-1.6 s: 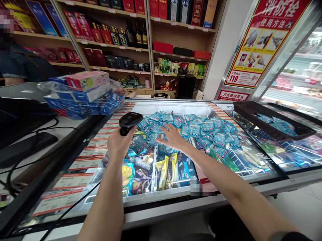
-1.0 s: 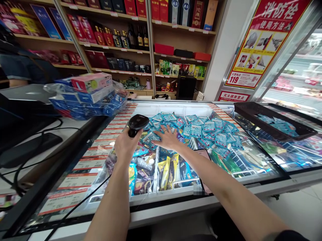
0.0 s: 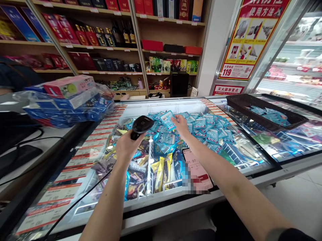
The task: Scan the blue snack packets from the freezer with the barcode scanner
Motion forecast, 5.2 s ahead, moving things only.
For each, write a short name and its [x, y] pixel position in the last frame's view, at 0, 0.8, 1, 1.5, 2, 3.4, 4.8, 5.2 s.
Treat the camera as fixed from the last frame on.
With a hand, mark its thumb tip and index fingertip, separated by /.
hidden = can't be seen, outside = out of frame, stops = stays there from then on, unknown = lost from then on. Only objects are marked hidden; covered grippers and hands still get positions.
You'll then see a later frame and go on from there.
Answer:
black barcode scanner: [141, 126] [167, 122] [170, 123] [172, 123] [167, 122] [160, 122] [168, 125] [170, 125]
blue snack packet: [169, 120] [187, 117] [187, 118] [186, 118] [193, 119] hidden hidden hidden
blue snack packet: [167, 139] [167, 139] [167, 139] [167, 139] [167, 139] [167, 138] [183, 123] [183, 124]
left hand: [145, 134]/[138, 135] [169, 130]/[164, 130] [173, 131]/[167, 131] [175, 131]/[168, 132] [169, 130]/[163, 130] [163, 129]/[157, 129] [170, 132]/[164, 130] [171, 133]/[165, 132]
right hand: [171, 118]/[172, 118] [190, 121]/[194, 118] [189, 122]/[193, 118] [187, 124]/[189, 120] [194, 121]/[200, 113] [170, 143]/[173, 133] [190, 122]/[189, 119] [189, 122]/[188, 119]

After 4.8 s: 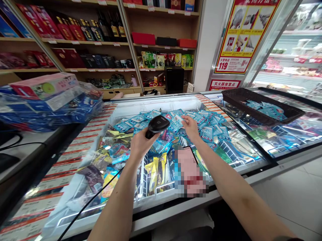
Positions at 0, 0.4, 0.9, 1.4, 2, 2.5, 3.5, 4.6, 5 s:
black barcode scanner: [158, 125] [159, 125] [160, 125] [161, 125] [160, 125] [152, 123] [143, 121] [147, 122] [153, 124]
blue snack packet: [177, 122] [176, 123] [176, 122] [175, 122] [176, 122] [190, 114] hidden hidden hidden
blue snack packet: hidden hidden hidden hidden hidden hidden hidden [170, 123] [180, 121]
left hand: [160, 134]/[154, 131] [161, 134]/[155, 133] [161, 134]/[155, 133] [162, 134]/[156, 134] [162, 134]/[156, 133] [154, 131]/[149, 131] [147, 129]/[141, 131] [150, 130]/[144, 131] [155, 132]/[149, 133]
right hand: [182, 121]/[181, 117] [181, 121]/[180, 118] [181, 121]/[179, 118] [180, 122]/[179, 118] [181, 121]/[180, 117] [191, 117]/[192, 111] [174, 127]/[172, 124] [176, 124]/[175, 120] [184, 122]/[183, 118]

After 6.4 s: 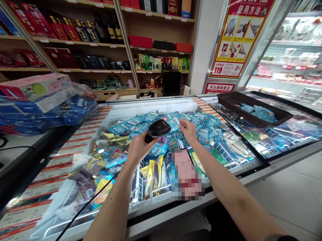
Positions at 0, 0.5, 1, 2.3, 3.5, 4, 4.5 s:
black barcode scanner: [158, 129] [158, 130] [154, 128] [130, 124] [130, 125] [136, 124] [148, 127]
blue snack packet: [174, 124] [174, 124] [180, 120] hidden hidden hidden hidden
blue snack packet: hidden hidden hidden hidden [151, 125] [160, 120] [169, 121]
left hand: [159, 138]/[153, 138] [159, 138]/[153, 138] [155, 136]/[150, 136] [134, 132]/[129, 133] [133, 132]/[128, 134] [138, 132]/[134, 135] [149, 135]/[145, 136]
right hand: [180, 125]/[178, 120] [180, 125]/[178, 119] [188, 121]/[185, 116] [166, 122]/[165, 119] [148, 131]/[155, 122] [162, 121]/[164, 119] [172, 123]/[174, 121]

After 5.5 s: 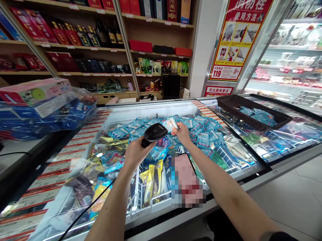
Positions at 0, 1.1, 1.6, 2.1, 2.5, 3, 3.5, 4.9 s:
black barcode scanner: [155, 133] [148, 131] [145, 130] [136, 129] [134, 129] [129, 129] [132, 129] [156, 133]
blue snack packet: [171, 125] [183, 123] hidden hidden hidden hidden hidden hidden
blue snack packet: hidden hidden hidden hidden hidden [153, 128] [156, 124] [174, 127]
left hand: [155, 142]/[150, 141] [150, 139]/[144, 141] [147, 138]/[141, 140] [140, 136]/[134, 139] [138, 137]/[133, 139] [133, 137]/[128, 139] [136, 137]/[131, 139] [158, 142]/[151, 144]
right hand: [173, 128]/[174, 125] [188, 122]/[187, 120] [186, 124]/[185, 120] [166, 125]/[165, 123] [162, 130]/[154, 125] [155, 131]/[154, 123] [157, 124]/[161, 122] [178, 128]/[182, 128]

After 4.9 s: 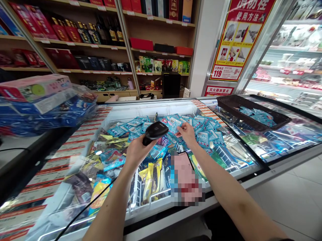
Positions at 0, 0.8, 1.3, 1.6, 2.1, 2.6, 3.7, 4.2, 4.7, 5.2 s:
black barcode scanner: [156, 131] [155, 131] [154, 131] [154, 131] [154, 131] [152, 130] [125, 127] [127, 128] [138, 129] [151, 131]
blue snack packet: [174, 125] [178, 124] [186, 122] [186, 123] [184, 126] [182, 128] hidden hidden hidden hidden
blue snack packet: hidden hidden hidden hidden hidden hidden [148, 128] [149, 125] [173, 125] [173, 125]
left hand: [157, 140]/[151, 142] [156, 140]/[150, 141] [155, 140]/[150, 140] [156, 140]/[149, 141] [155, 139]/[149, 141] [153, 139]/[148, 139] [129, 134]/[125, 138] [131, 134]/[126, 137] [141, 136]/[136, 138] [153, 140]/[146, 140]
right hand: [177, 126]/[181, 126] [182, 124]/[185, 124] [188, 124]/[190, 119] [191, 125]/[191, 120] [190, 125]/[190, 121] [188, 124]/[190, 123] [152, 127]/[153, 123] [151, 130]/[153, 121] [176, 126]/[178, 129] [176, 127]/[176, 127]

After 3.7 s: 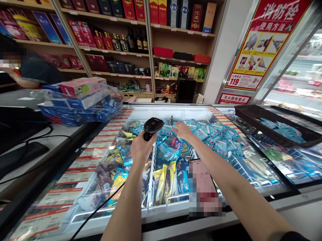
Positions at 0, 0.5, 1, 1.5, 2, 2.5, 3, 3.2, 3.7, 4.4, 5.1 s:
black barcode scanner: [152, 127] [154, 127] [163, 129] [174, 133] [175, 134] [175, 133] [171, 131] [163, 128] [162, 128] [159, 127] [150, 131]
blue snack packet: [169, 129] [170, 127] [194, 129] [194, 129] [194, 129] [192, 129] [199, 125] [207, 125] [205, 127] hidden hidden
left hand: [156, 133]/[150, 136] [157, 134]/[151, 136] [166, 136]/[159, 138] [176, 141]/[168, 141] [176, 142]/[169, 141] [177, 142]/[170, 140] [173, 139]/[166, 140] [167, 136]/[159, 137] [166, 136]/[158, 137] [162, 135]/[155, 136] [153, 139]/[145, 140]
right hand: [172, 129]/[173, 125] [171, 131]/[173, 123] [196, 131]/[198, 133] [196, 131]/[195, 131] [196, 131]/[195, 131] [197, 131]/[195, 129] [203, 128]/[203, 124] [212, 126]/[212, 121] [205, 129]/[207, 124] [192, 133]/[190, 132] [169, 135]/[171, 132]

